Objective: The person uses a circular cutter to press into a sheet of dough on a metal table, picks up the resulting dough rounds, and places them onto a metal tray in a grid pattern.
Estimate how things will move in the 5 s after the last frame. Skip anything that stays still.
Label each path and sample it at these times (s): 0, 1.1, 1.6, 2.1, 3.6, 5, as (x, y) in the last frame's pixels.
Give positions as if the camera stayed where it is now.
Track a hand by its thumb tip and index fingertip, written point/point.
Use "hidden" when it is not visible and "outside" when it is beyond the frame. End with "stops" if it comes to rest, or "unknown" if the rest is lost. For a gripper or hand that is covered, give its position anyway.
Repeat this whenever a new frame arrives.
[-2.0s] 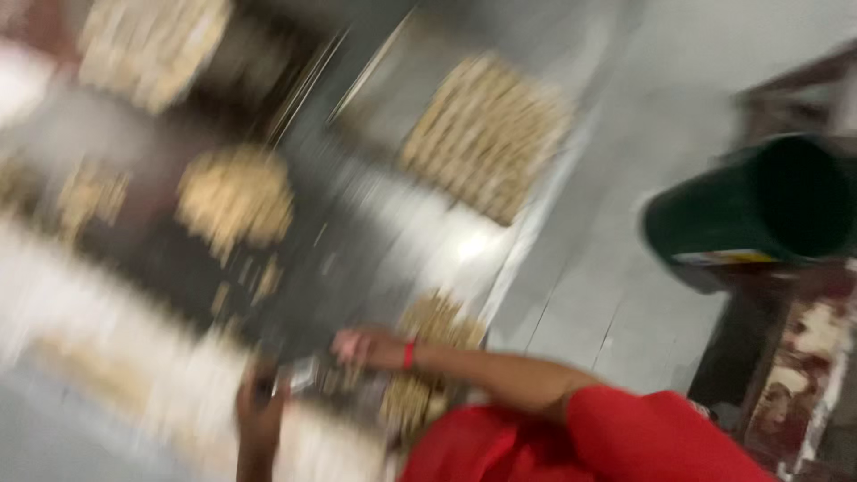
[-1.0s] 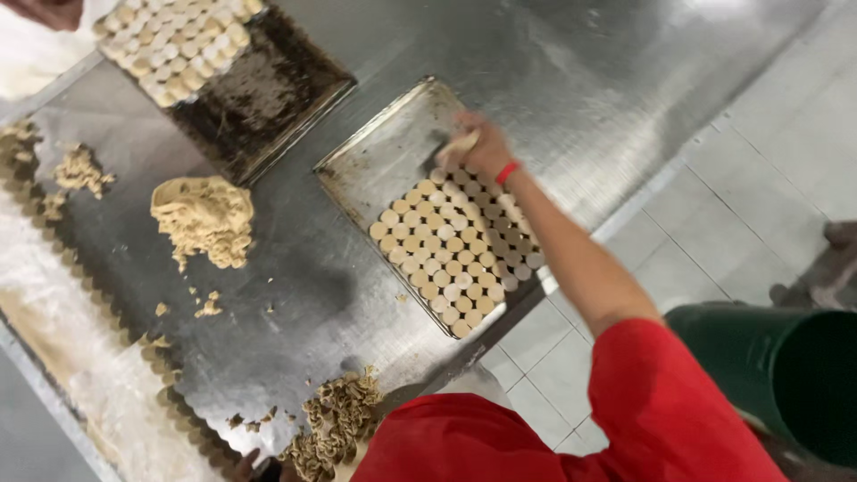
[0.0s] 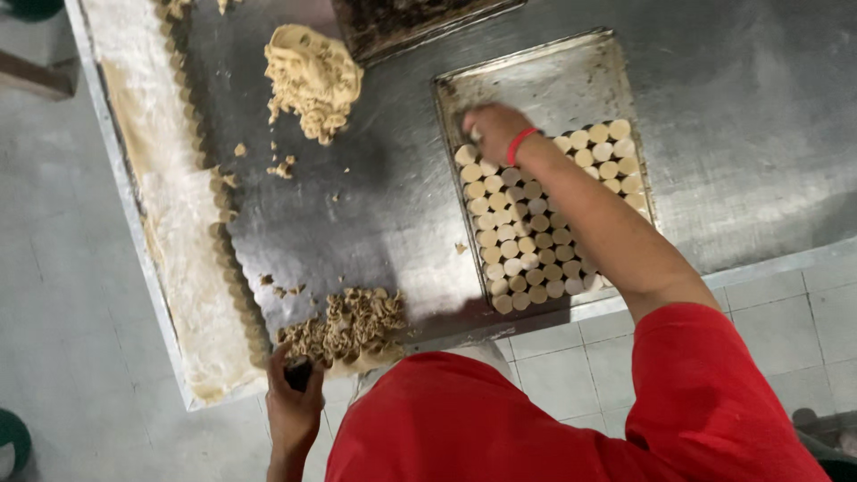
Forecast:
metal cylindrical dough cutter: (299, 374) (199, 214) (238, 220) (212, 203) (224, 191) (249, 346)
left hand: (318, 366)/(291, 345) (201, 223)/(185, 208) (235, 231)/(229, 215) (213, 213)/(201, 202) (230, 199)/(227, 182) (264, 338)/(244, 317)
right hand: (476, 150)/(467, 136) (263, 236)/(263, 212) (246, 232)/(250, 220) (237, 216)/(238, 193) (227, 192)/(219, 171) (502, 136)/(505, 115)

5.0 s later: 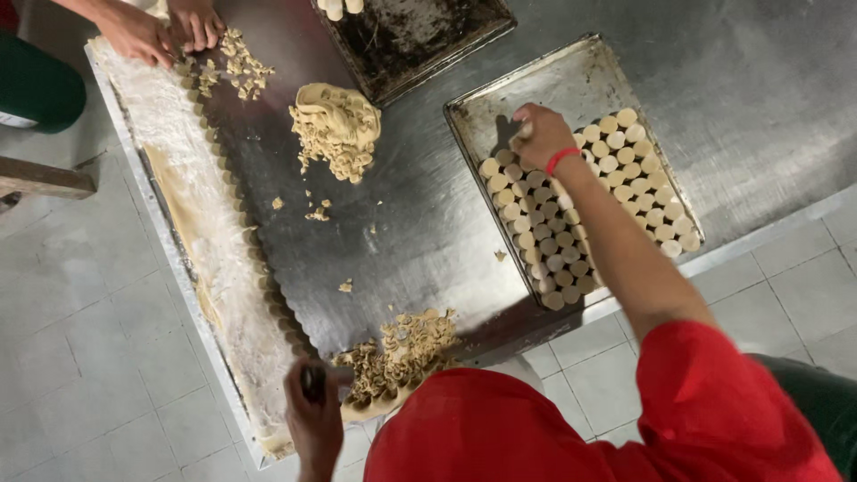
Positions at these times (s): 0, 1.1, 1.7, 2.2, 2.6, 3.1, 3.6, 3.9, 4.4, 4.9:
metal cylindrical dough cutter: (316, 383) (316, 399) (308, 399) (331, 395) (293, 388) (305, 390) (330, 386) (290, 386) (315, 373) (313, 365)
left hand: (329, 373)/(306, 356) (327, 406)/(302, 387) (314, 411)/(299, 398) (331, 403)/(328, 389) (294, 397)/(281, 393) (304, 399)/(289, 388) (329, 399)/(329, 390) (295, 396)/(284, 380) (315, 379)/(306, 369) (317, 367)/(311, 355)
right hand: (514, 142)/(513, 124) (399, 266)/(391, 257) (346, 384)/(341, 371) (337, 373)/(332, 360) (338, 374)/(336, 358) (332, 391)/(331, 371) (339, 372)/(331, 359) (344, 370)/(338, 358) (328, 377)/(326, 358) (359, 374)/(346, 348)

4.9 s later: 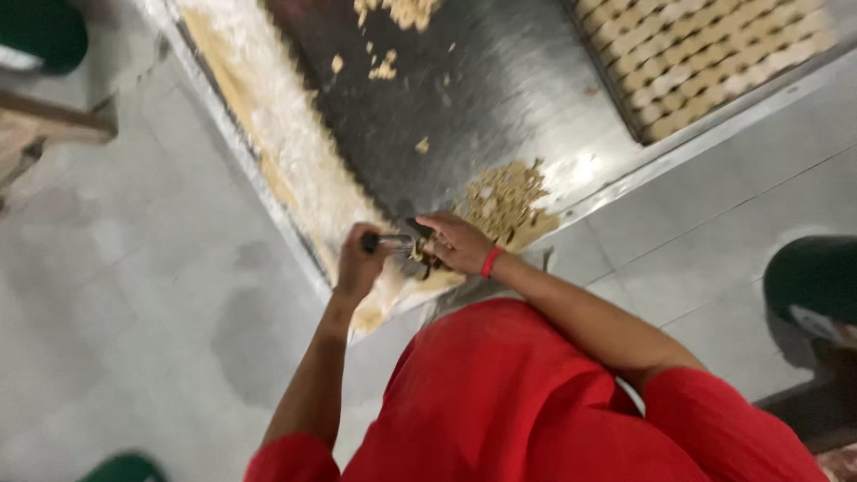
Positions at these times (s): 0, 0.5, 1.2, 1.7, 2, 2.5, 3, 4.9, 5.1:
metal cylindrical dough cutter: (387, 244) (534, 151) (451, 223) (464, 219) (467, 216) (469, 216) (473, 214) hidden hidden
left hand: (391, 244)/(384, 234) (537, 167)/(534, 124) (457, 218)/(424, 205) (468, 214)/(434, 202) (474, 211)/(439, 199) (476, 212)/(445, 202) (477, 209)/(447, 197) (467, 118)/(441, 123) (418, 170)/(394, 178)
right hand: (436, 247)/(419, 224) (538, 127)/(499, 136) outside outside outside outside outside (459, 187)/(453, 177) (438, 198)/(433, 195)

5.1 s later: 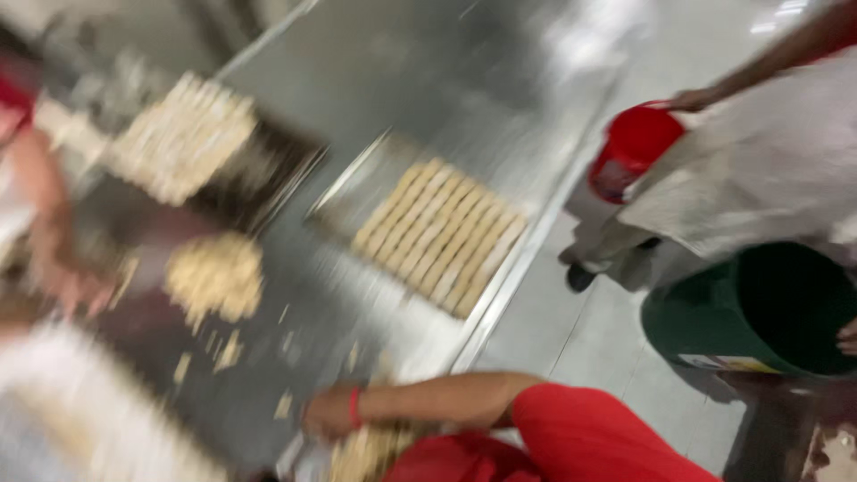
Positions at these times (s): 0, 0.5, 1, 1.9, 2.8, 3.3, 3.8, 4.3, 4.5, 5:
metal cylindrical dough cutter: hidden outside outside outside outside (302, 475) (303, 378) (310, 432) (345, 445) (343, 447)
stack of dough rounds: hidden hidden hidden hidden hidden hidden hidden (401, 277) (421, 174) (392, 142)
left hand: (283, 428)/(263, 446) outside outside outside outside (291, 469)/(270, 457) (323, 382)/(285, 369) (326, 420)/(302, 413) (360, 430)/(337, 429) (361, 429)/(332, 430)
right hand: (323, 435)/(318, 433) outside/(277, 471) outside outside/(276, 479) outside/(259, 468) outside/(294, 469) (293, 382)/(284, 370) (403, 264)/(390, 256) (414, 186)/(406, 161) (393, 159)/(384, 152)

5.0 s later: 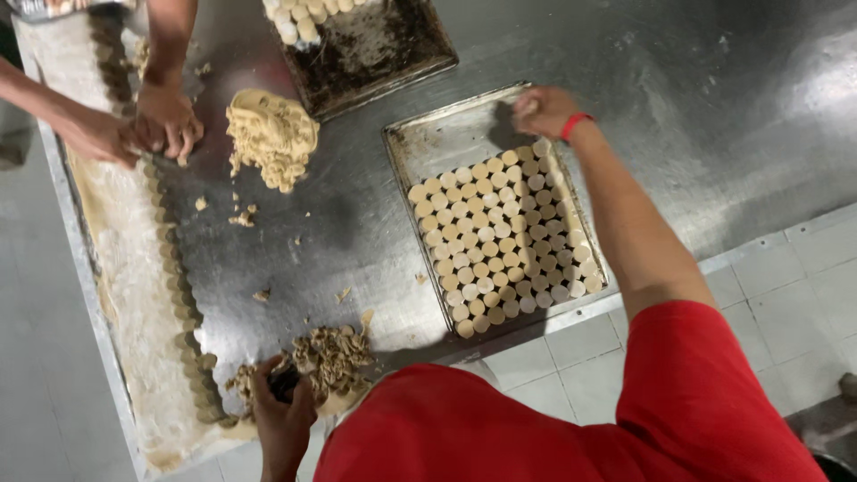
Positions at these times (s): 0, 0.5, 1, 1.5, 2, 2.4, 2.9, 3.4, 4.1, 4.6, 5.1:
metal cylindrical dough cutter: (283, 382) (282, 411) (246, 394) (208, 375) (146, 323) (190, 322) (158, 318) (191, 311) (181, 299) (207, 325) (218, 343)
stack of dough rounds: (526, 110) (416, 171) (421, 171) stops
left hand: (306, 379)/(284, 357) (304, 402)/(277, 385) (270, 360)/(255, 343) (245, 359)/(238, 344) (150, 331)/(134, 318) (189, 332)/(183, 315) (158, 329)/(154, 314) (201, 320)/(195, 299) (176, 305)/(169, 291) (198, 317)/(196, 294) (232, 357)/(219, 314)
right hand: (514, 131)/(511, 116) (412, 180)/(403, 164) (364, 201)/(357, 173) (248, 364)/(243, 339) (224, 322)/(229, 297) (217, 331)/(220, 316) (231, 316)/(222, 301) (213, 311)/(218, 301) (205, 308)/(205, 293) (217, 357)/(216, 337) (281, 330)/(259, 313)

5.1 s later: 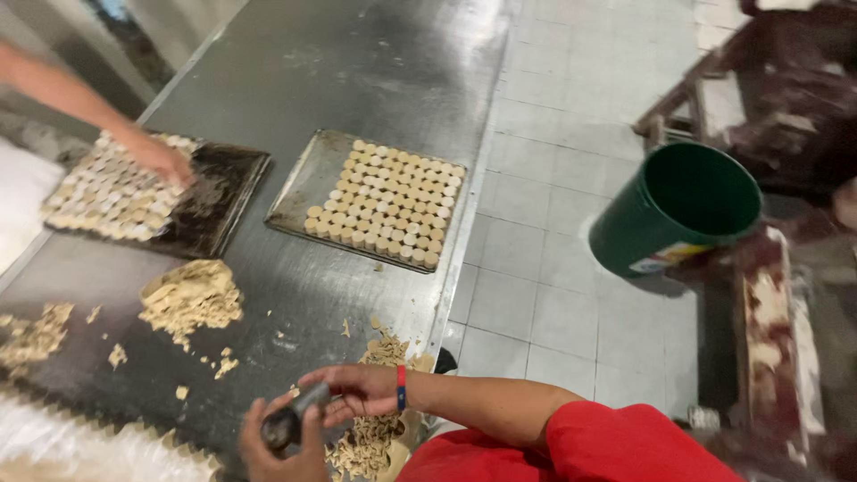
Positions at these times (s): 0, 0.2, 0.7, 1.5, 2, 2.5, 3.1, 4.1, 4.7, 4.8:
metal cylindrical dough cutter: (295, 416) (291, 390) (360, 432) (381, 457) hidden hidden outside outside (214, 474) (205, 481)
stack of dough rounds: hidden (336, 357) (371, 221) (317, 212) hidden hidden hidden hidden hidden hidden
left hand: (314, 414)/(275, 398) (302, 385)/(271, 377) (371, 422)/(339, 418) (392, 439)/(355, 449) (363, 435)/(333, 440) unknown
right hand: (327, 374)/(303, 386) (339, 334)/(322, 350) (369, 214)/(357, 210) (322, 214)/(310, 213) (313, 205)/(306, 196) (346, 426)/(327, 422) (299, 441)/(285, 425) (235, 461)/(219, 453) (220, 452)/(215, 446) (225, 448)/(202, 441)

